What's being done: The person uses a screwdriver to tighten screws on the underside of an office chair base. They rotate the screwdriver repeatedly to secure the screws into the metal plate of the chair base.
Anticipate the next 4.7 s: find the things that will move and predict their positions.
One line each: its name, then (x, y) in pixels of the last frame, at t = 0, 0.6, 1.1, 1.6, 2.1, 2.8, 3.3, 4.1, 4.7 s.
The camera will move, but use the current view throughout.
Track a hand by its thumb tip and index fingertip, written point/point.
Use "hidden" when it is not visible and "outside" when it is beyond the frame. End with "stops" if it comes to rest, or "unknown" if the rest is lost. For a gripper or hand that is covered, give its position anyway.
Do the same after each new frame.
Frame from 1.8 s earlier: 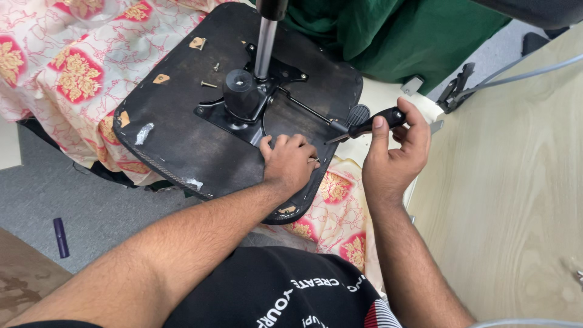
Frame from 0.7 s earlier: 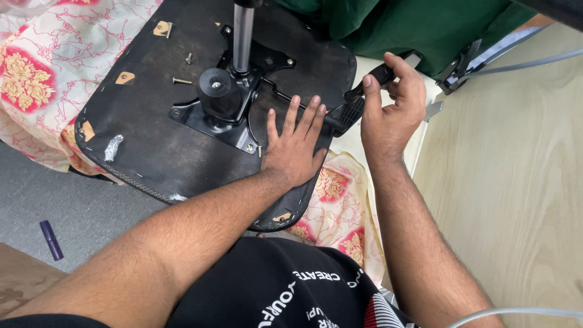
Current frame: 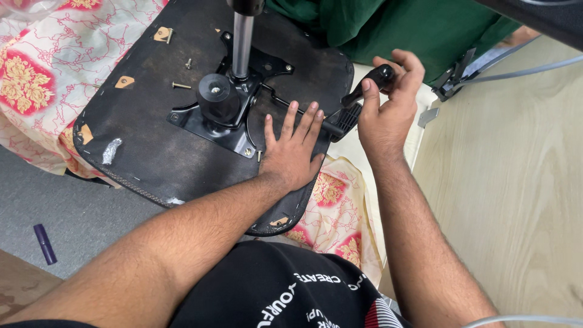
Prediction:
right hand: (368, 84)/(394, 62) (376, 78)/(386, 63) (376, 79)/(399, 56) (376, 76)/(391, 61) (371, 71)/(382, 64) (380, 72)/(389, 51) (380, 74)/(400, 49) (367, 66)/(384, 58) (370, 67)/(382, 63)

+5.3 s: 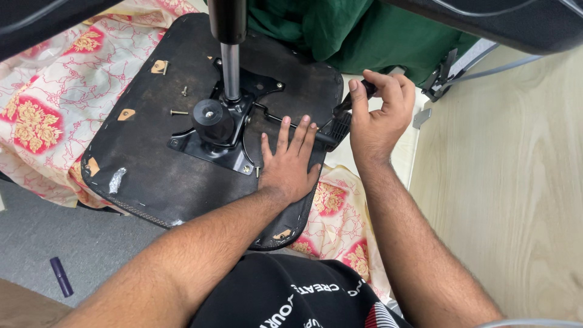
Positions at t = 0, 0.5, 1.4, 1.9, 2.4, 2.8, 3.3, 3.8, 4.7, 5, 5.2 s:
right hand: (356, 82)/(367, 74) (358, 85)/(373, 80) (357, 81)/(372, 70) (364, 82)/(373, 65) (369, 81)/(374, 64) (365, 82)/(384, 59) (360, 80)/(378, 61) (360, 79)/(372, 73) (354, 81)/(369, 67) (368, 87)/(386, 64) (366, 81)/(371, 65)

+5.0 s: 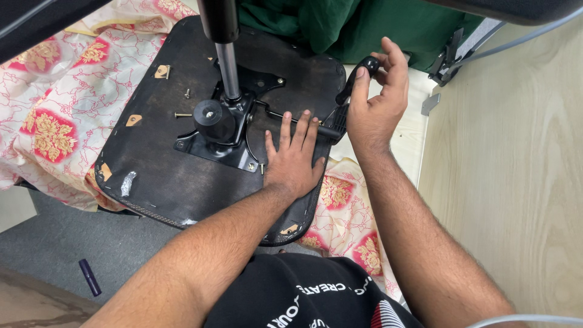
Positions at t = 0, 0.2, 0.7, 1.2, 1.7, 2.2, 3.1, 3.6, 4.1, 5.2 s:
right hand: (365, 75)/(382, 50) (364, 70)/(367, 53) (363, 70)/(377, 50) (358, 70)/(366, 56) (355, 69)/(362, 59) (356, 69)/(363, 53) (352, 71)/(363, 61) (353, 71)/(363, 59) (353, 70)/(362, 59) (358, 68)/(374, 41)

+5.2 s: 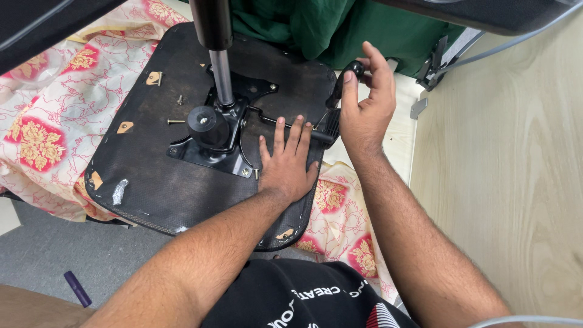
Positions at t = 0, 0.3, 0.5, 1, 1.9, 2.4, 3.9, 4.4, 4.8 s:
left hand: (315, 165)/(307, 124) (315, 165)/(306, 124) (316, 166)/(306, 124) (316, 166)/(307, 124) (315, 164)/(307, 125) (315, 134)/(309, 128) (311, 126)/(319, 128) stops
right hand: (350, 74)/(366, 49) (343, 73)/(354, 63) (355, 74)/(368, 51) (357, 79)/(368, 54) (353, 74)/(370, 49) (354, 78)/(361, 53) (337, 74)/(345, 50) (341, 72)/(358, 45) (340, 73)/(347, 55)

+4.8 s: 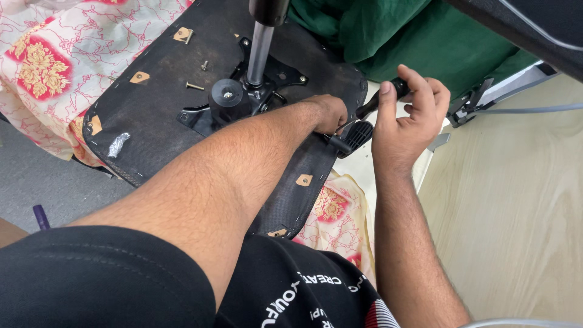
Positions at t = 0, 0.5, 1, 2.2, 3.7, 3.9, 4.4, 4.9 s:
right hand: (388, 86)/(401, 69) (394, 88)/(418, 64) (395, 90)/(416, 71) (385, 90)/(407, 74) (395, 89)/(419, 62) (384, 86)/(405, 70) (385, 88)/(407, 75) (383, 88)/(408, 73)

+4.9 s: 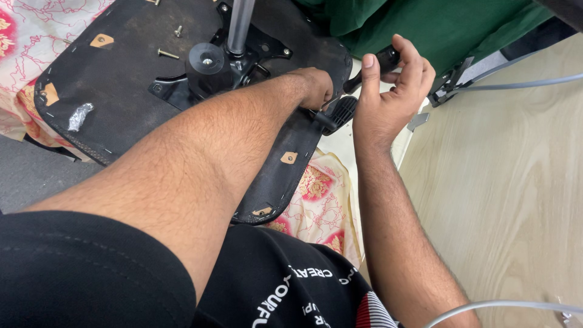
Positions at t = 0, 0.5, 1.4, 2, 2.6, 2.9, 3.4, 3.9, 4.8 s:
black-handled screwdriver: (361, 77) (365, 74) (366, 73) (361, 73) (387, 71) (395, 73) (397, 66) (363, 70) (355, 81)
small metal screw: (322, 106) (322, 106) (322, 107) (322, 106) hidden hidden hidden hidden (261, 133)
left hand: (318, 107)/(324, 110) (317, 109)/(325, 110) (318, 106)/(323, 110) (322, 108)/(322, 110) (318, 105)/(322, 107) (327, 108)/(318, 104) (311, 107)/(316, 97) (260, 151)/(263, 139) (247, 121)/(196, 78)
right hand: (371, 59)/(397, 43) (383, 57)/(402, 35) (388, 55)/(410, 28) (372, 53)/(404, 34) (404, 54)/(435, 39) (412, 58)/(445, 44) (425, 48)/(456, 39) (388, 51)/(420, 33) (373, 70)/(401, 56)

